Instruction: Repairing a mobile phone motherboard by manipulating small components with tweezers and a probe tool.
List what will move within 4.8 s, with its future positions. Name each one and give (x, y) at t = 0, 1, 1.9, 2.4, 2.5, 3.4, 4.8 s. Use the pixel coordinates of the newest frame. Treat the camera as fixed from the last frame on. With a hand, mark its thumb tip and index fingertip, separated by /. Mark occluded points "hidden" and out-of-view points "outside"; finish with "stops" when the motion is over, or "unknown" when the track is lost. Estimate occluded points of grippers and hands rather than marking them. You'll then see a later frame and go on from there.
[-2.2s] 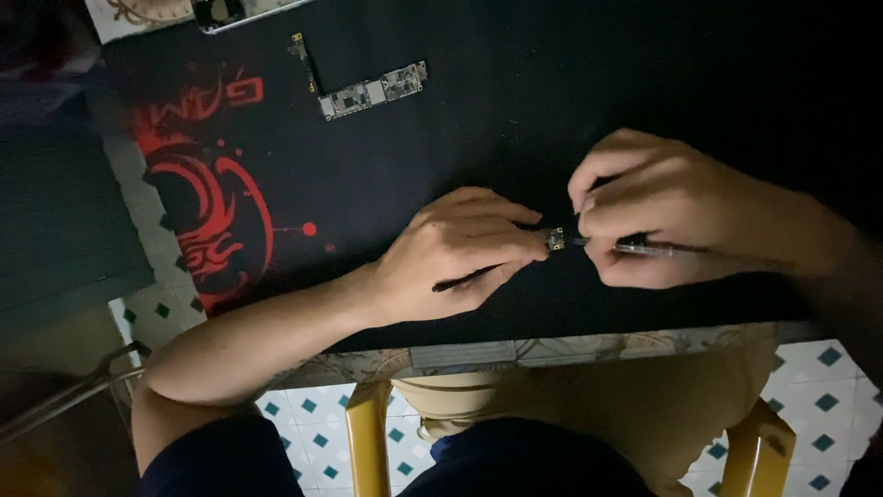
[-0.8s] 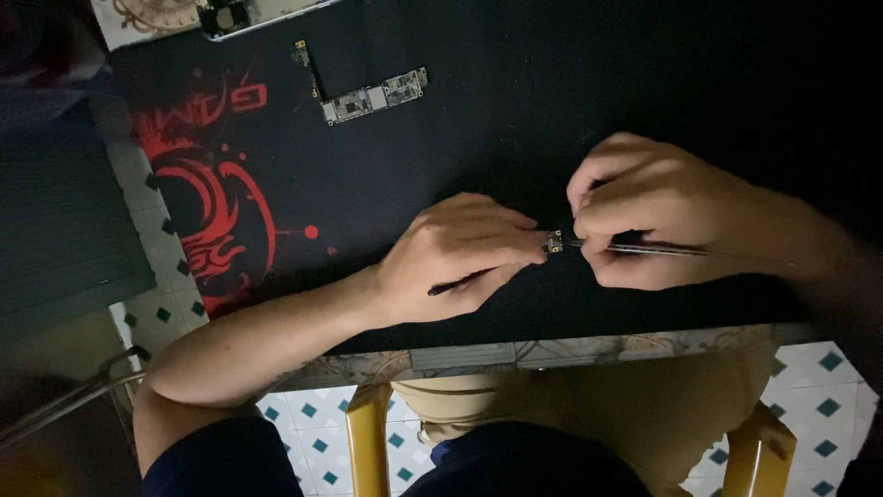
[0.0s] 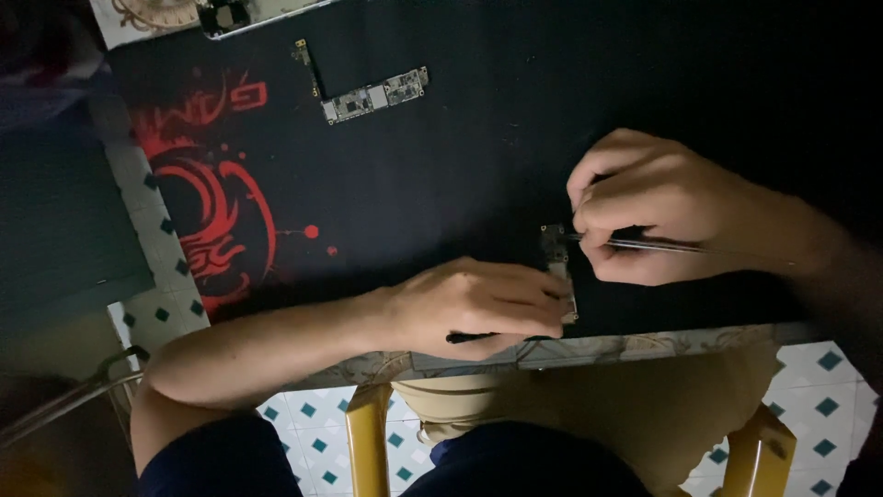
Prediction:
metal tweezers: (669, 247) (690, 220) (682, 227) (690, 220) (691, 220) (683, 222) (683, 219)
thin black probe tool: (472, 337) (465, 275) (475, 289) (474, 289) stops
left hand: (537, 327)/(562, 331) (535, 259)/(543, 254) (535, 273)/(554, 267) stops
right hand: (578, 251)/(613, 258) (596, 243)/(613, 241) (595, 252)/(608, 251) (597, 252)/(611, 250) (594, 250)/(611, 251) (583, 249)/(602, 253) (580, 241)/(597, 239)

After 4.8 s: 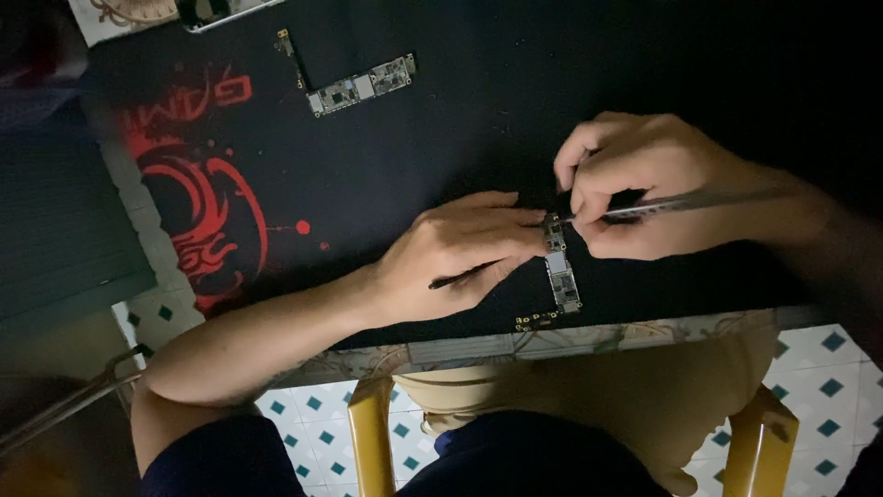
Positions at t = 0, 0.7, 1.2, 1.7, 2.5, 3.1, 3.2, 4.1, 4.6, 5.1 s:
metal tweezers: (682, 203) (683, 201) (685, 202) (681, 210) (679, 215) (697, 192) (700, 189) (679, 211) (666, 212) (674, 217)
right hand: (577, 228)/(593, 225) (580, 225)/(597, 221) (582, 228)/(603, 221) (582, 236)/(602, 230) (571, 240)/(609, 235) (587, 224)/(604, 216) (587, 219)/(586, 221) (584, 244)/(610, 239) (584, 248)/(600, 239) (586, 254)/(609, 248)

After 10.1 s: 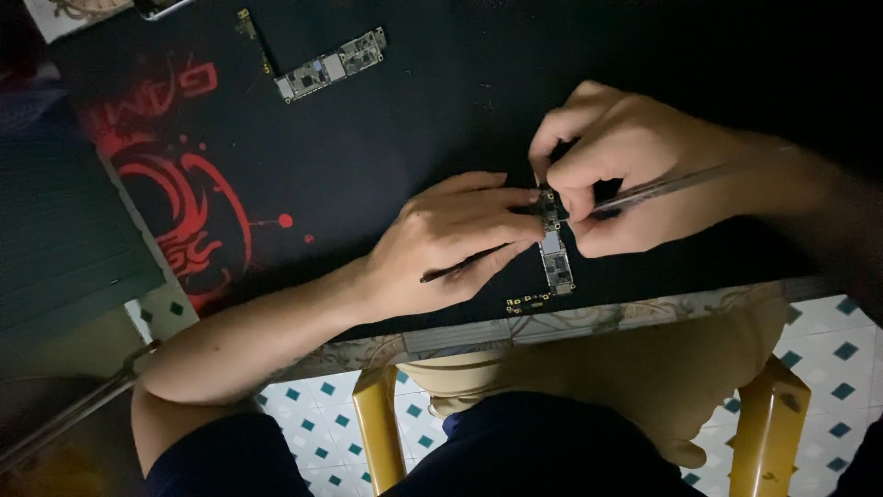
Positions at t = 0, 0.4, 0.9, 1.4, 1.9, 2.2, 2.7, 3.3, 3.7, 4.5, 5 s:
metal tweezers: (668, 186) (668, 187) (669, 185) (669, 187) (671, 195) (670, 198) (660, 209) (669, 212) (658, 228) (662, 208) (662, 228)
right hand: (574, 229)/(597, 226) (576, 234)/(599, 227) (580, 236)/(596, 230) (579, 230)/(602, 226) (576, 232)/(603, 223) (579, 231)/(608, 228) (578, 234)/(612, 237) (579, 240)/(607, 235) (570, 230)/(604, 238) (559, 244)/(607, 230) (568, 228)/(600, 238)

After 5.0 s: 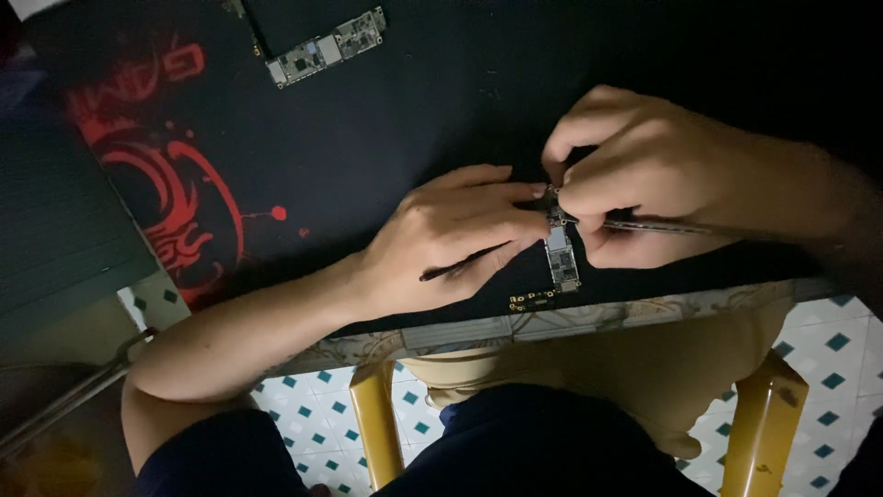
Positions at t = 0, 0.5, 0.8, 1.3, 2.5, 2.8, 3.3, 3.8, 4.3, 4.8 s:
metal tweezers: (676, 228) (678, 230) (688, 231) (686, 237) (693, 230) (694, 228) (653, 253) (672, 205) (697, 167) (693, 174)
right hand: (575, 226)/(610, 237) (577, 226)/(614, 234) (578, 223)/(615, 240) (571, 235)/(619, 239) (578, 232)/(621, 234) (577, 231)/(613, 235) (561, 245)/(607, 239) (576, 222)/(597, 233) (614, 199)/(620, 185) (611, 166)/(663, 179)

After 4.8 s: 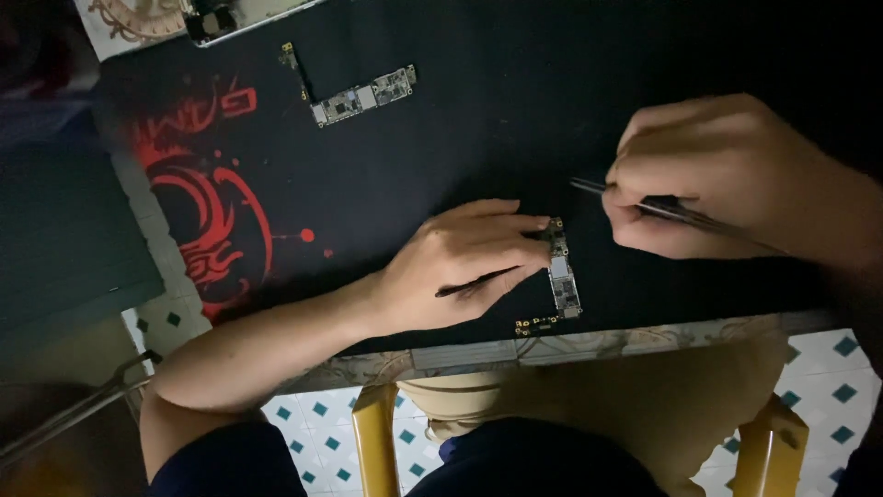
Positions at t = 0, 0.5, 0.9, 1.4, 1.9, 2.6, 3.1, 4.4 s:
metal tweezers: (676, 214) (670, 205) (668, 202) (666, 201) (653, 224) (686, 250) (682, 250) (669, 298)
right hand: (607, 205)/(651, 217) (625, 206)/(643, 208) (604, 193)/(625, 188) (597, 191)/(608, 176) (602, 236)/(603, 233) (616, 270)/(630, 275) (608, 264)/(633, 276) (596, 283)/(635, 294)

